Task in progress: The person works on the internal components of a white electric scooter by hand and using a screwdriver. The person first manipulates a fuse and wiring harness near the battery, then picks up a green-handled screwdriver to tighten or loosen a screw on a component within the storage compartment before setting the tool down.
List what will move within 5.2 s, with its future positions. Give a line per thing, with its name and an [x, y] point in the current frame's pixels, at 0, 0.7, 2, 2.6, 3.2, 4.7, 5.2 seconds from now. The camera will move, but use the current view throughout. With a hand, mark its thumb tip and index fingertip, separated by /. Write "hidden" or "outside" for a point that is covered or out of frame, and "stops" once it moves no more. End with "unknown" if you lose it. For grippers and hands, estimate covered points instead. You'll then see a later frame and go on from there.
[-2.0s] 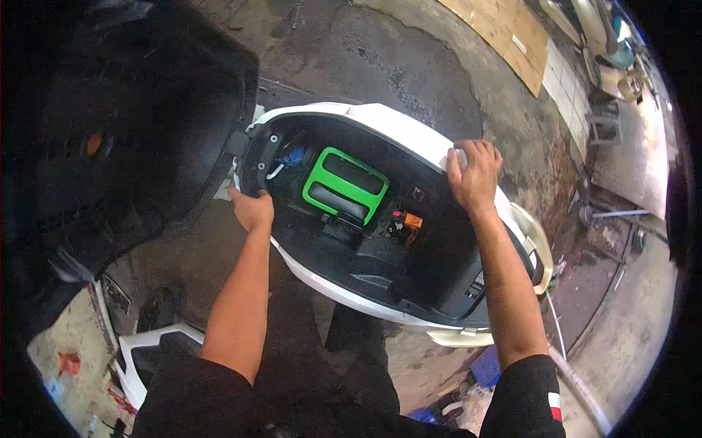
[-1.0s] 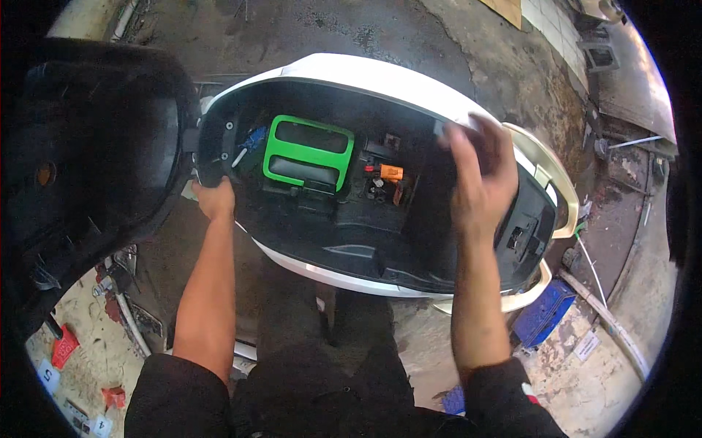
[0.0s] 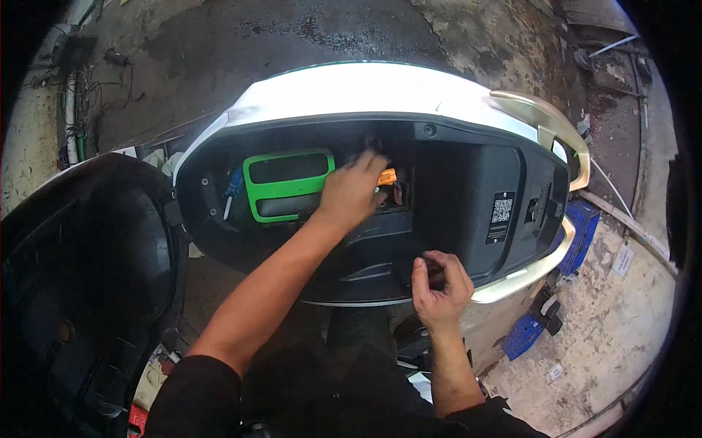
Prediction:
left hand: [382, 186]/[384, 164] [371, 184]/[376, 162] [366, 193]/[370, 173] [368, 191]/[367, 171] [357, 188]/[360, 166] [363, 191]/[366, 174] [369, 190]/[366, 180]
right hand: [423, 259]/[430, 255] [398, 258]/[398, 240] [398, 178]/[392, 175] [400, 173]/[389, 177] [397, 171]/[384, 175] [368, 201]/[365, 195] [386, 189]/[381, 184]

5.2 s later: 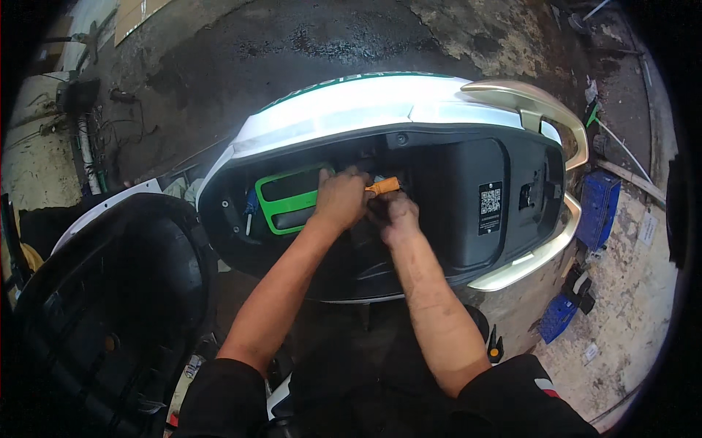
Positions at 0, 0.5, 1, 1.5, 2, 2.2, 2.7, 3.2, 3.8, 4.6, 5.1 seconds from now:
left hand: [370, 195]/[367, 185] [370, 209]/[367, 191] [369, 198]/[362, 187] [370, 192]/[368, 182] [369, 184]/[362, 173] [370, 184]/[363, 176] [376, 189]/[368, 177] [374, 187]/[369, 178] [374, 184]/[370, 175] [363, 183]/[362, 167] [367, 178]/[365, 167]
right hand: [387, 191]/[383, 186] [398, 181]/[398, 166] [379, 189]/[389, 185] [391, 198]/[393, 182] [386, 187]/[395, 181] [388, 185]/[395, 173] [400, 183]/[408, 171] [387, 175]/[399, 175] [394, 175]/[398, 172] [394, 184]/[399, 183] [386, 178]/[392, 176]

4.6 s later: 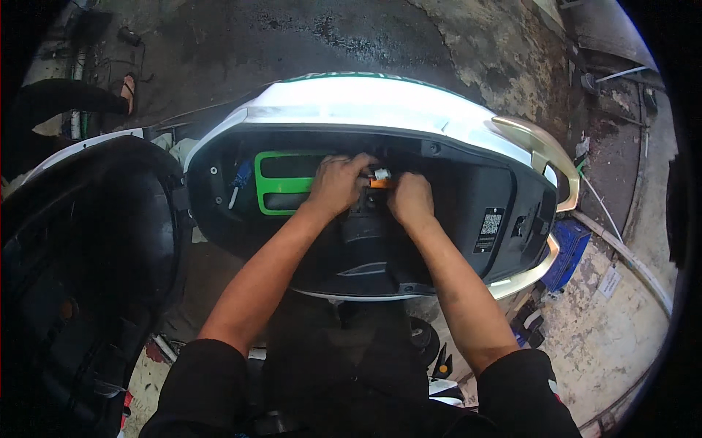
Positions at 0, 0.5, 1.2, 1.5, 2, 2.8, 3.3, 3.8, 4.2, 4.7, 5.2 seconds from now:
left hand: [368, 181]/[372, 165] [375, 177]/[376, 165] [373, 180]/[372, 171] [371, 179]/[368, 170] [365, 176]/[366, 168] [367, 182]/[365, 174] [371, 192]/[373, 183] [369, 194]/[371, 190] [371, 191]/[367, 180] [370, 184]/[363, 171] [374, 186]/[366, 174]
right hand: [397, 188]/[400, 189] [392, 181]/[397, 180] [395, 181]/[401, 167] [393, 183]/[395, 166] [393, 183]/[390, 170] [393, 177]/[397, 171] [390, 194]/[389, 183] [399, 184]/[397, 187] [400, 187]/[399, 185] [407, 209]/[405, 190] [393, 227]/[410, 191]

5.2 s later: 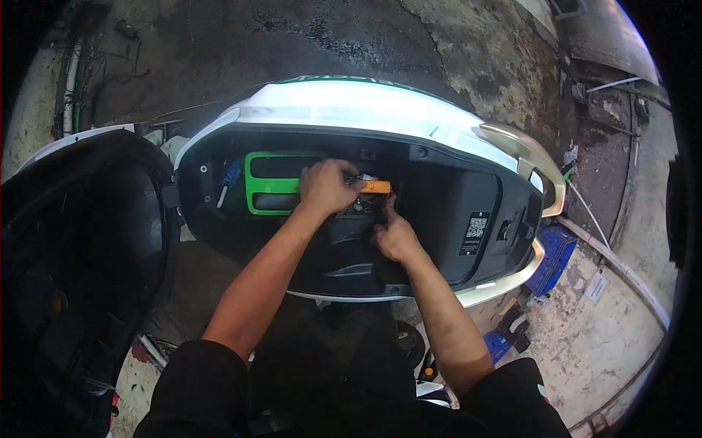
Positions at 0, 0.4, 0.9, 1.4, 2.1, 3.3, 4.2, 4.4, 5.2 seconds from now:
left hand: [358, 188]/[351, 176] [374, 189]/[366, 179] [371, 188]/[368, 184] [358, 198]/[362, 191] [339, 202]/[341, 188] [338, 192]/[335, 181] [329, 177]/[326, 161] [302, 215]/[295, 196] [289, 307]/[287, 304]
right hand: [377, 228]/[394, 193] [370, 229]/[388, 190] [369, 236]/[387, 197] [382, 201]/[388, 181] [373, 191]/[377, 192] [360, 190]/[371, 185] [342, 182]/[347, 165] [342, 181]/[347, 169] [234, 285]/[208, 266]

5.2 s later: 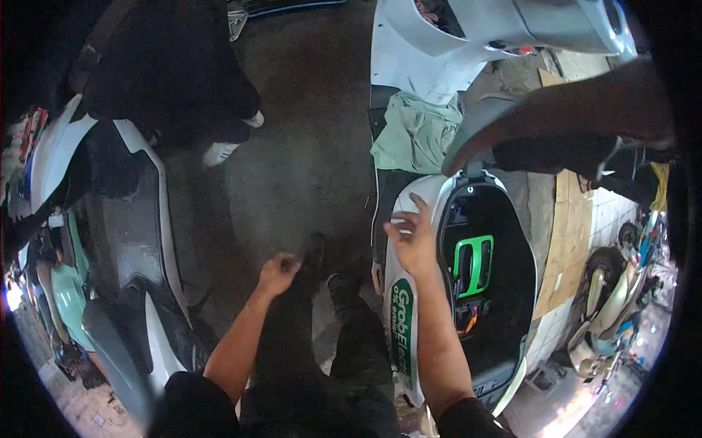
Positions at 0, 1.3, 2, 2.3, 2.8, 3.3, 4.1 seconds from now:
pale green cloth: [417, 134] [423, 130] [420, 135] [420, 133] [421, 135] [449, 178] [449, 178]
left hand: [296, 265]/[289, 258] [349, 174]/[346, 169] [390, 124]/[398, 114] [390, 122]/[398, 114] [391, 120]/[395, 112] [346, 207]/[347, 205] [477, 278]/[474, 278]
right hand: [391, 226]/[414, 198] [448, 149]/[442, 143] [441, 151]/[435, 145] [441, 151]/[435, 145] [439, 154]/[433, 147] [354, 208]/[350, 210] [467, 351]/[469, 349]

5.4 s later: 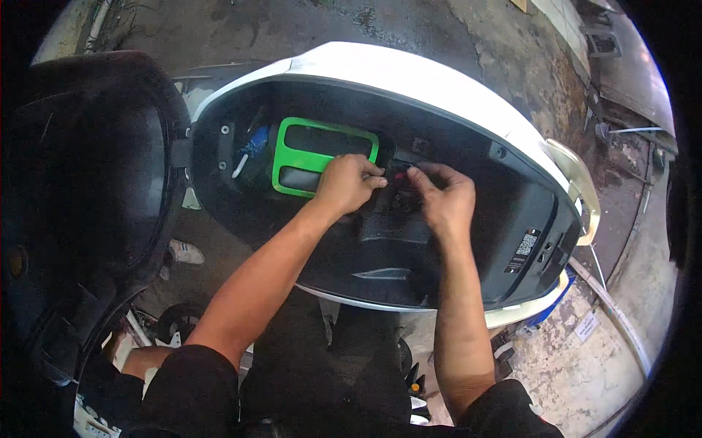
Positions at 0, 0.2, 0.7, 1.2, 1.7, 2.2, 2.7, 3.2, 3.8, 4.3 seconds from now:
black breaker with red switch: [399, 175] [393, 172] [391, 172] [390, 172] stops
right hand: [414, 171]/[419, 172] [399, 170]/[408, 168] [397, 167]/[405, 170] [398, 168]/[407, 167] [395, 166]/[409, 165] [394, 166]/[405, 167] stops

